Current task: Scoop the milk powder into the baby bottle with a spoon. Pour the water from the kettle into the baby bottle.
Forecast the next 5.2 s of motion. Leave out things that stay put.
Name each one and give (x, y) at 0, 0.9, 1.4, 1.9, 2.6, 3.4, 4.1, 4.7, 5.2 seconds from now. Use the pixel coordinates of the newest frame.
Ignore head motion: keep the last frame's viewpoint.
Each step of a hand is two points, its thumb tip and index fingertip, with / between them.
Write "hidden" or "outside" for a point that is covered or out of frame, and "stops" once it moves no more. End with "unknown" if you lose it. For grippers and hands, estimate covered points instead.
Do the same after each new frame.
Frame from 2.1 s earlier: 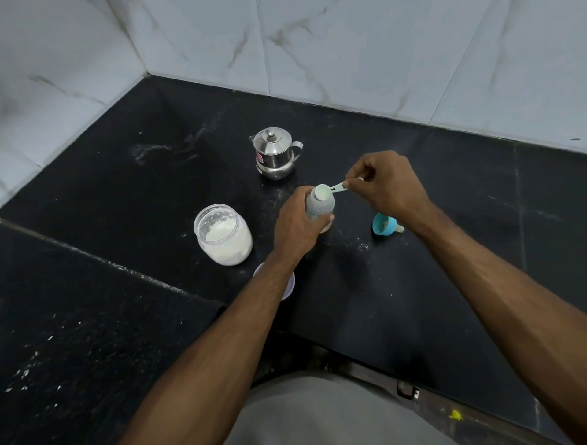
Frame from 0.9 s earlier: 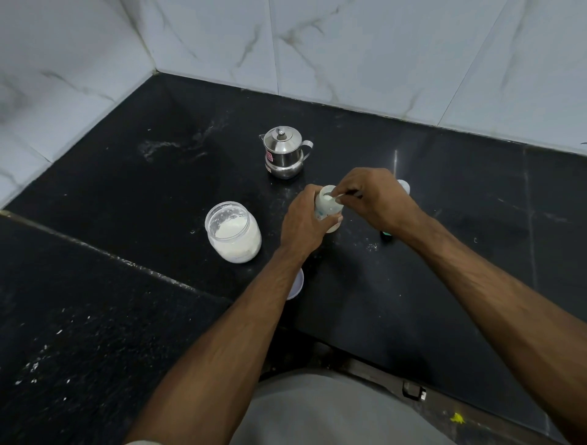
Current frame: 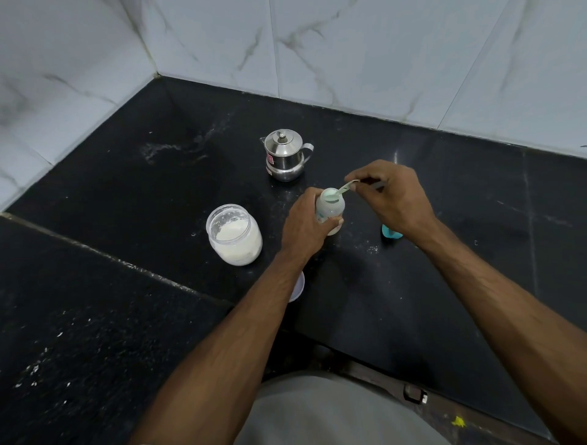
pale green measuring spoon: (338, 193) (282, 195) (228, 223) (225, 236) stops
small steel kettle: (285, 155) (285, 155) (285, 155) (285, 155) (285, 155) (285, 153) (303, 140) (353, 158) (364, 169)
clear baby bottle: (330, 210) (322, 214) (322, 214) (322, 214) (322, 214) (322, 192) stops
left hand: (343, 219)/(326, 196) (315, 244)/(293, 221) (300, 251)/(280, 237) (295, 248)/(277, 233) (333, 223)/(305, 193) (337, 206)/(322, 185) (338, 207)/(322, 187) (340, 210)/(327, 186) (339, 208)/(328, 189)
right hand: (354, 183)/(347, 178) (304, 185)/(301, 180) (239, 207)/(234, 205) (235, 212)/(231, 213) (314, 151)/(313, 163) (304, 147)/(305, 154) (319, 123)/(319, 137) (367, 135)/(384, 149) (371, 146)/(395, 157)

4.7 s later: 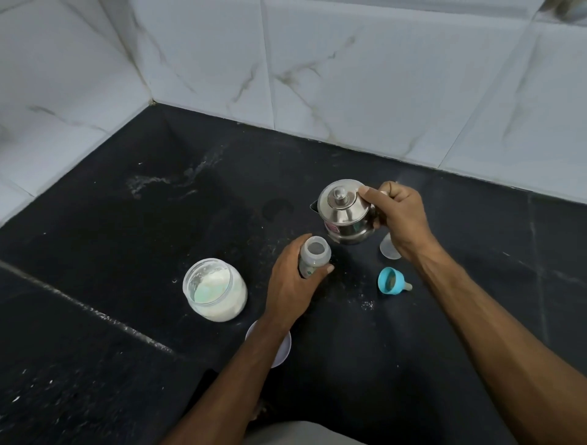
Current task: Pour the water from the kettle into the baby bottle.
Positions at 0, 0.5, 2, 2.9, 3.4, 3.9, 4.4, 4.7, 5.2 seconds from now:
small steel kettle: (347, 212) (357, 228) (350, 226) stops
right hand: (362, 188)/(380, 205) (366, 202)/(391, 218) (344, 203)/(376, 214) (343, 203)/(371, 213) stops

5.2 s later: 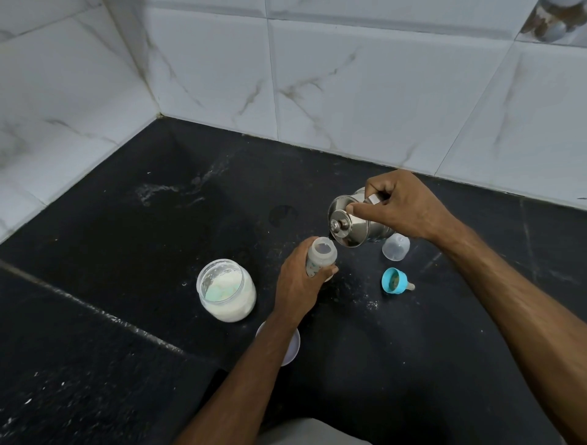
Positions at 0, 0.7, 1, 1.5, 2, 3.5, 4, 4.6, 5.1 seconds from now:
small steel kettle: (357, 220) (356, 220) (357, 220) (357, 219) (356, 218) (354, 218) (353, 219) (352, 204) (289, 197)
right hand: (350, 205)/(374, 213) (349, 207)/(377, 213) (348, 206)/(378, 211) (349, 205)/(379, 210) (349, 204)/(377, 209) (346, 207)/(380, 210) (346, 208)/(377, 213) (367, 179)/(382, 195) (305, 185)/(305, 190)

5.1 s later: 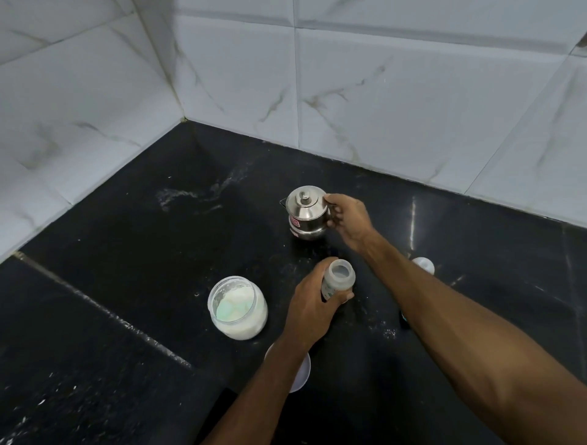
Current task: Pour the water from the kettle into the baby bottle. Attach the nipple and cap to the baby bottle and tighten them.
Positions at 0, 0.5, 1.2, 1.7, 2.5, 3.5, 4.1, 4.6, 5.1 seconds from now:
nipple with turquoise ring: (404, 317) (404, 317) (404, 317) (404, 317) (395, 281) (339, 271) stops
right hand: (325, 200)/(324, 206) (316, 204)/(317, 210) (349, 193)/(344, 202) (421, 278)/(422, 272) (376, 292)/(390, 256) (335, 284)/(328, 255) (338, 285)/(332, 247) (341, 285)/(334, 253) (333, 283)/(341, 257)

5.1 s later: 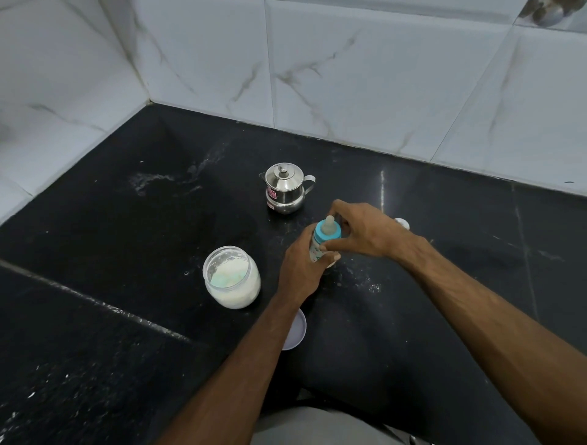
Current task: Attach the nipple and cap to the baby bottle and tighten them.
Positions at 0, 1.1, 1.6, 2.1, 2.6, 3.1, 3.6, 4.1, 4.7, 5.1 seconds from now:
right hand: (322, 244)/(327, 221) (327, 245)/(324, 220) (323, 244)/(330, 219) (325, 250)/(322, 215) (321, 246)/(327, 222) (319, 245)/(326, 221) (318, 244)/(323, 218) (316, 245)/(324, 217) (387, 225)/(399, 204) (387, 220)/(404, 197)

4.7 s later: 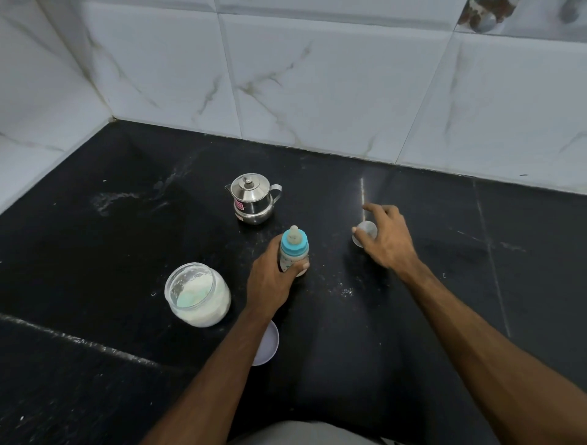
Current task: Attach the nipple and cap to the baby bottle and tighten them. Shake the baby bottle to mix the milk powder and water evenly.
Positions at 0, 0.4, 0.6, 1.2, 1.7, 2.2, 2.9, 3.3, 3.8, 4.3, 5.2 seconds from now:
clear baby bottle: (294, 258) (295, 258) (295, 258) (292, 259) (292, 259) (292, 260) (315, 258) (317, 249) (300, 288) (320, 245) (286, 280)
nipple with turquoise ring: (294, 240) (295, 240) (296, 240) (295, 244) (294, 245) (294, 246) (326, 225) (343, 220) (311, 251) (348, 218) (300, 244)
clear dome bottle cap: (365, 233) (363, 220) (323, 201) (290, 236) (290, 234) (290, 237) (328, 221) (351, 218) (312, 249) (355, 217) (300, 240)
left hand: (305, 262)/(286, 234) (305, 263)/(287, 234) (304, 262)/(287, 234) (300, 260)/(288, 236) (293, 261)/(287, 235) (293, 263)/(287, 236) (277, 296)/(269, 275) (273, 309)/(265, 288) stops
right hand: (355, 228)/(365, 207) (354, 224)/(369, 200) (318, 208)/(331, 181) (289, 259)/(291, 217) (284, 259)/(290, 221) (284, 261)/(291, 220) (314, 244)/(335, 201) (332, 230)/(356, 200) (304, 270)/(319, 224) (331, 233)/(358, 201) (291, 264)/(313, 216)

